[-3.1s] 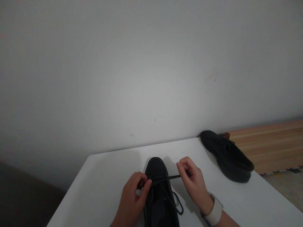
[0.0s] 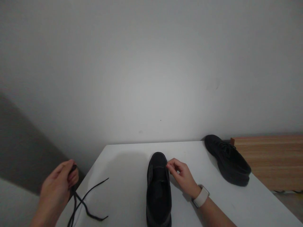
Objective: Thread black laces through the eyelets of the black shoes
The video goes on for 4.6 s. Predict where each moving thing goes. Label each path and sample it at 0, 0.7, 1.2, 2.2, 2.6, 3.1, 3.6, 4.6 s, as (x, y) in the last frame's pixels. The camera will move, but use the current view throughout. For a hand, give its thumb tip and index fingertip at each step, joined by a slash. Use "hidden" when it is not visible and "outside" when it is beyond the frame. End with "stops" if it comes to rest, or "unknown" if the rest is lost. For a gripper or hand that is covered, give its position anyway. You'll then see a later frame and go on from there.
black shoe: (159, 189) (159, 189) (158, 189) (160, 185) (160, 184) (161, 184) (161, 183) (163, 188)
right hand: (168, 164)/(168, 170) (165, 173)/(161, 166) (165, 173)/(161, 166) (163, 182)/(155, 184) (149, 206)/(156, 210) (153, 203)/(156, 204) (151, 199)/(155, 200) (112, 197)/(107, 186)

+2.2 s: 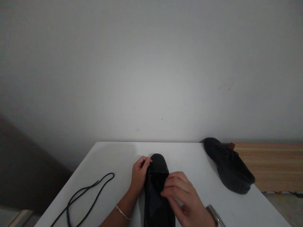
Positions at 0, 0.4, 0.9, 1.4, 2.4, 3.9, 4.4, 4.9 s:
black shoe: (158, 191) (157, 188) (157, 189) (157, 188) (159, 194) (158, 194) (125, 178) (90, 161)
left hand: (150, 158)/(151, 163) (150, 157)/(152, 163) (150, 157)/(152, 163) (150, 157)/(152, 163) (152, 158)/(160, 167) (151, 159)/(159, 166) (141, 155)/(149, 155) (154, 165)/(157, 166)
right hand: (167, 195)/(159, 199) (148, 221)/(156, 226) (151, 215)/(154, 217) (149, 210)/(153, 211) outside/(98, 224) outside/(132, 218) unknown

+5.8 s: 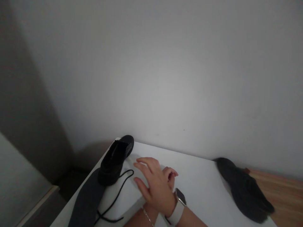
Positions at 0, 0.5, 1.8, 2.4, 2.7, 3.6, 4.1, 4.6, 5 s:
black shoe: (244, 191) (245, 190) (188, 186) (187, 184) (188, 184) (184, 191) stops
black shoelace: (242, 178) (242, 178) (182, 180) (182, 178) (185, 178) (188, 185) (186, 182) (186, 178) (188, 180)
left hand: (177, 173)/(177, 174) (175, 176)/(179, 178) (179, 177)/(182, 181) (178, 175)/(183, 180) (182, 180)/(185, 181) (180, 184)/(188, 184) (181, 185)/(185, 186) (185, 182)/(180, 185) (171, 164)/(173, 175)
right hand: (139, 178)/(135, 164) (254, 201)/(257, 197) (189, 190)/(188, 188) (187, 187)/(186, 182) (191, 182)/(189, 182) (203, 184)/(197, 185) (191, 184)/(190, 181) (191, 193)/(189, 193) (211, 184)/(198, 187)

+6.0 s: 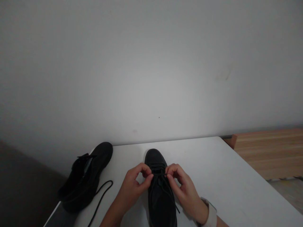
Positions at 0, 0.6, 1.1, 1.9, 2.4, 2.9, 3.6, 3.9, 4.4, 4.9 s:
left hand: (151, 175)/(150, 179) (147, 169)/(144, 172) (141, 169)/(141, 175) (151, 172)/(149, 173) (151, 173)/(150, 176) (151, 172)/(150, 175) (152, 175)/(150, 176) (152, 174)/(148, 175) (140, 170)/(137, 172) (137, 166)/(140, 176)
right hand: (169, 173)/(168, 179) (169, 173)/(170, 173) (176, 170)/(174, 172) (165, 172)/(163, 172) (166, 171)/(167, 175) (166, 172)/(166, 175) (170, 169)/(171, 173) (173, 169)/(174, 169) (184, 162)/(181, 156) (181, 163)/(174, 161)

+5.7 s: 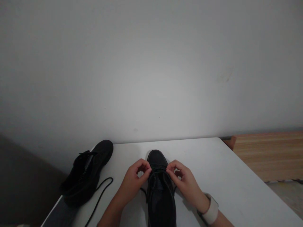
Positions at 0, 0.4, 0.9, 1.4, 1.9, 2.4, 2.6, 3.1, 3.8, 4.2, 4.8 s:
black shoelace: (159, 170) (159, 170) (160, 171) (160, 170) (160, 169) (160, 169) (159, 169) (162, 169) (162, 170) (165, 172) (164, 169)
left hand: (150, 169)/(150, 172) (149, 169)/(149, 171) (151, 173)/(147, 169) (147, 168)/(142, 168) (137, 160)/(132, 158) (133, 161)/(130, 161) (127, 159)/(124, 158) (125, 162)/(123, 160) (124, 165)/(136, 169) (140, 169)/(145, 200) (150, 166)/(147, 172)
right hand: (167, 169)/(167, 173) (169, 169)/(168, 173) (170, 172)/(172, 172) (177, 162)/(179, 162) (183, 160)/(186, 158) (187, 160)/(188, 158) (192, 161)/(194, 157) (199, 162)/(204, 159) (184, 176)/(179, 162) (197, 176)/(175, 166) (169, 167)/(167, 169)

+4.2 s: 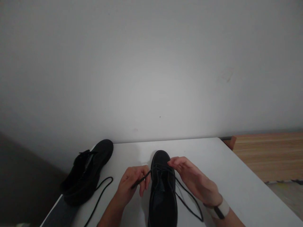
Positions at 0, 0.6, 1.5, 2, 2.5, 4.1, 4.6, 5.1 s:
black shoelace: (166, 172) (165, 169) (171, 170) (181, 170) (186, 162) (117, 155) (99, 180) (73, 216)
left hand: (141, 168)/(146, 199) (151, 165)/(148, 172) (161, 178)/(159, 160) (161, 177)/(159, 160) (161, 177)/(160, 160) (81, 149)/(82, 146) unknown
right hand: (199, 176)/(176, 165) (170, 166)/(168, 168) (171, 163)/(172, 167) (192, 152)/(189, 160) (207, 151)/(205, 143) (190, 151)/(182, 158) (186, 155)/(180, 161) (181, 157)/(177, 163)

